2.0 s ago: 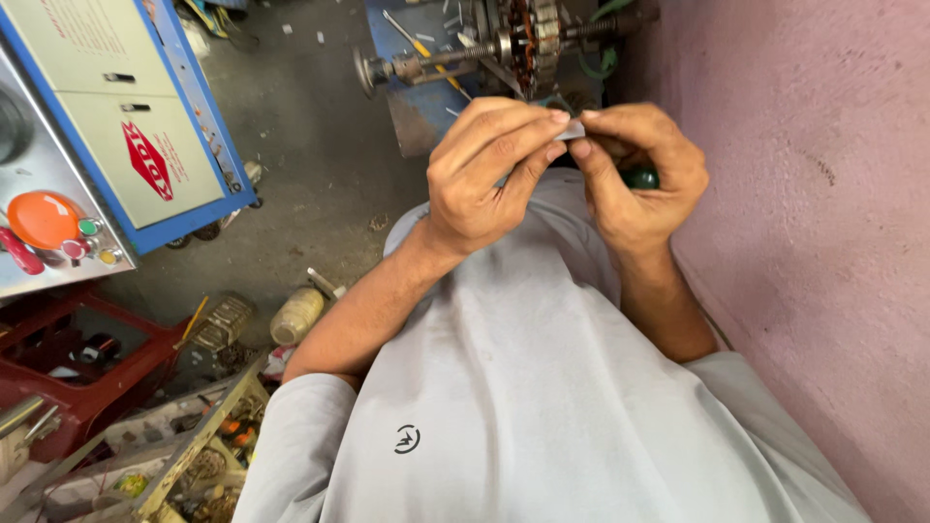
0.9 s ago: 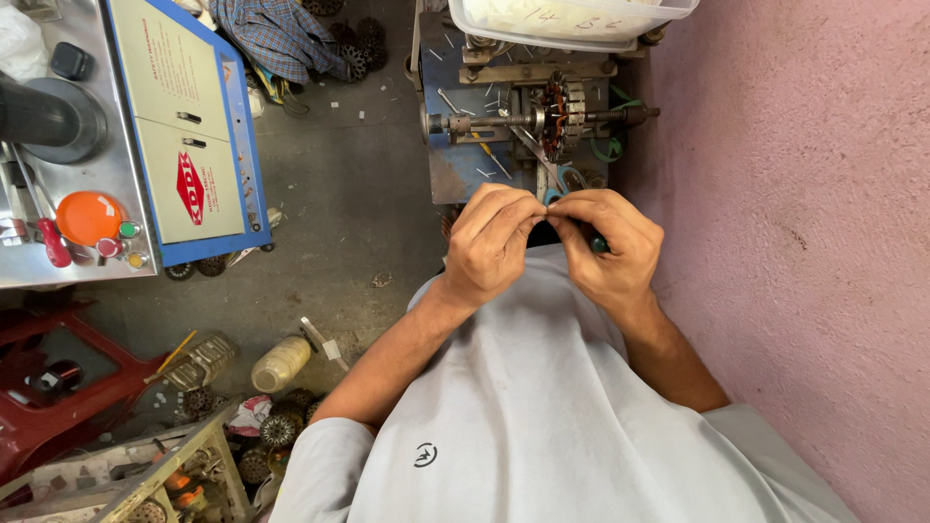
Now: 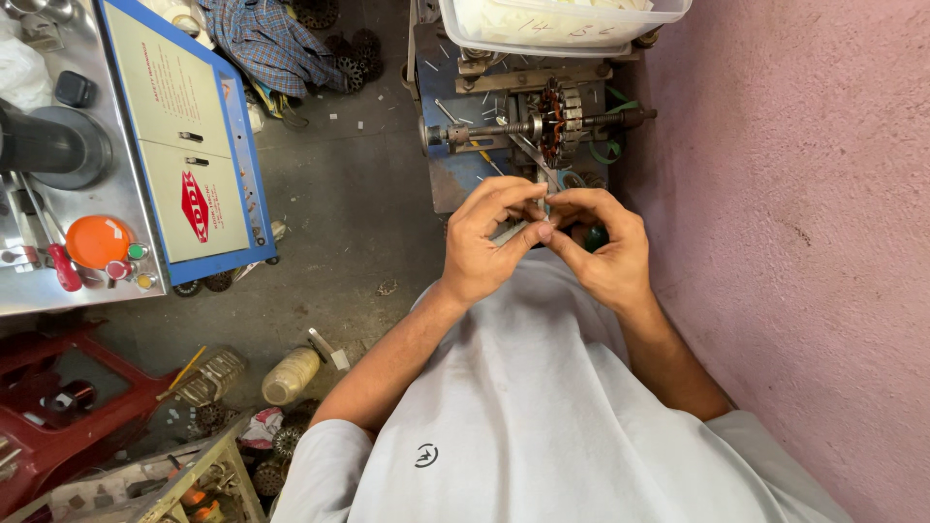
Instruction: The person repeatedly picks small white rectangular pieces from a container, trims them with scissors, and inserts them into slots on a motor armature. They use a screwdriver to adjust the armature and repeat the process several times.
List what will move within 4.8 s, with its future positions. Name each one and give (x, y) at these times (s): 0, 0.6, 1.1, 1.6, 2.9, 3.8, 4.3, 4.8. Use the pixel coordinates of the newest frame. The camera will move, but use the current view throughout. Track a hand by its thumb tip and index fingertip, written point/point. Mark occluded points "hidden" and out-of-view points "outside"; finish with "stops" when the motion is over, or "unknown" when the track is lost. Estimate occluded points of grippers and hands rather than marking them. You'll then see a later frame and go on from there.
small white insulation piece: (546, 208) (557, 219) (571, 213) (605, 143) (586, 118) (579, 124) (576, 132) hidden
green-handled screwdriver: (593, 235) (602, 248) (619, 239) (644, 186) (617, 166) (626, 132) hidden hidden
copper-wound motor armature: (561, 122) (561, 122) (561, 122) (561, 122) (555, 124) (552, 133) (550, 140) (551, 141)
left hand: (548, 228)/(543, 190) (547, 222)/(552, 202) (562, 211)/(567, 200) (576, 140)/(577, 107) (550, 123)/(573, 89) (548, 125)/(560, 98) (544, 134)/(546, 112) (539, 138)/(527, 128)
right hand: (543, 231)/(554, 208) (558, 224)/(567, 207) (573, 214)/(581, 203) (604, 148)/(618, 137) (585, 130)/(598, 118) (586, 128)/(585, 121) (589, 129)/(582, 122) (573, 131)/(580, 118)

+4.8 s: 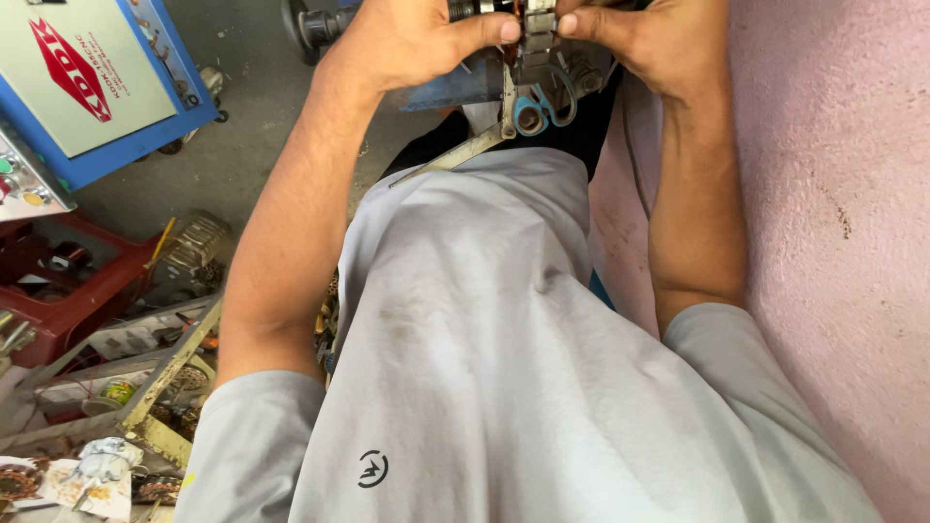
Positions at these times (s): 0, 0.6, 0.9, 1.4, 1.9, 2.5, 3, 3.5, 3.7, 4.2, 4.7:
green-handled screwdriver: hidden (643, 4) outside (665, 15) (629, 64) hidden hidden (640, 44) (634, 42) (621, 37) (625, 35)
copper-wound motor armature: (536, 29) (542, 23) (552, 24) (553, 21) (540, 2) outside outside (548, 5) (555, 15) (561, 6) (562, 7)
left hand: (513, 33)/(499, 13) (524, 34)/(490, 15) (528, 13)/(503, 19) (530, 32)/outside (553, 57)/(528, 11) (552, 59)/(532, 21) (562, 63)/(544, 21) (573, 79)/(540, 27) stops
right hand: (565, 20)/outside (556, 24)/(572, 1) (573, 20)/(586, 7) (588, 15)/(599, 9) (566, 26)/(576, 7) (579, 34)/(587, 12) (587, 17)/(595, 7) (581, 16)/outside (576, 24)/outside (589, 16)/outside (585, 13)/outside

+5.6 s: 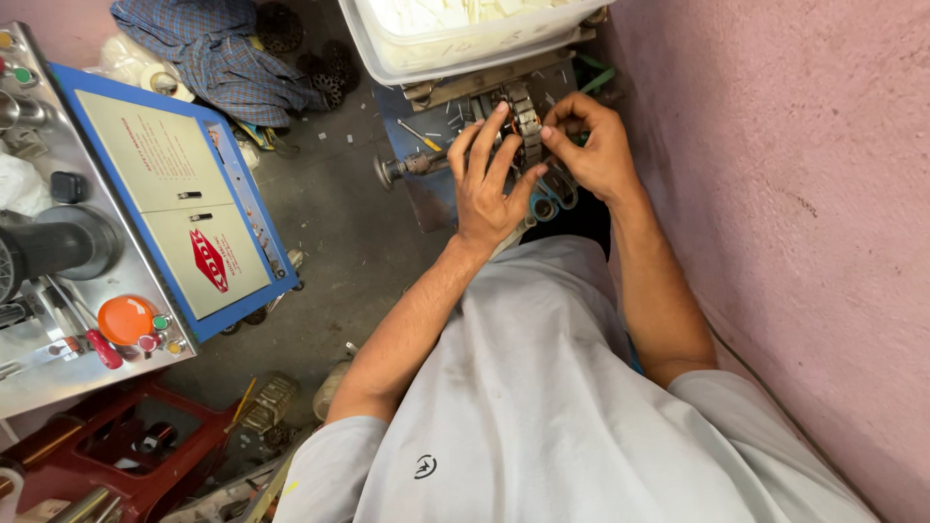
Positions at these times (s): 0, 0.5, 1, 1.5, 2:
copper-wound motor armature: (525, 131) (528, 128) (523, 121) (523, 123) (519, 109)
right hand: (542, 131)/(549, 124) (545, 130)/(550, 126) (543, 127)/(550, 120) (544, 128)/(550, 122) (589, 126)/(604, 121)

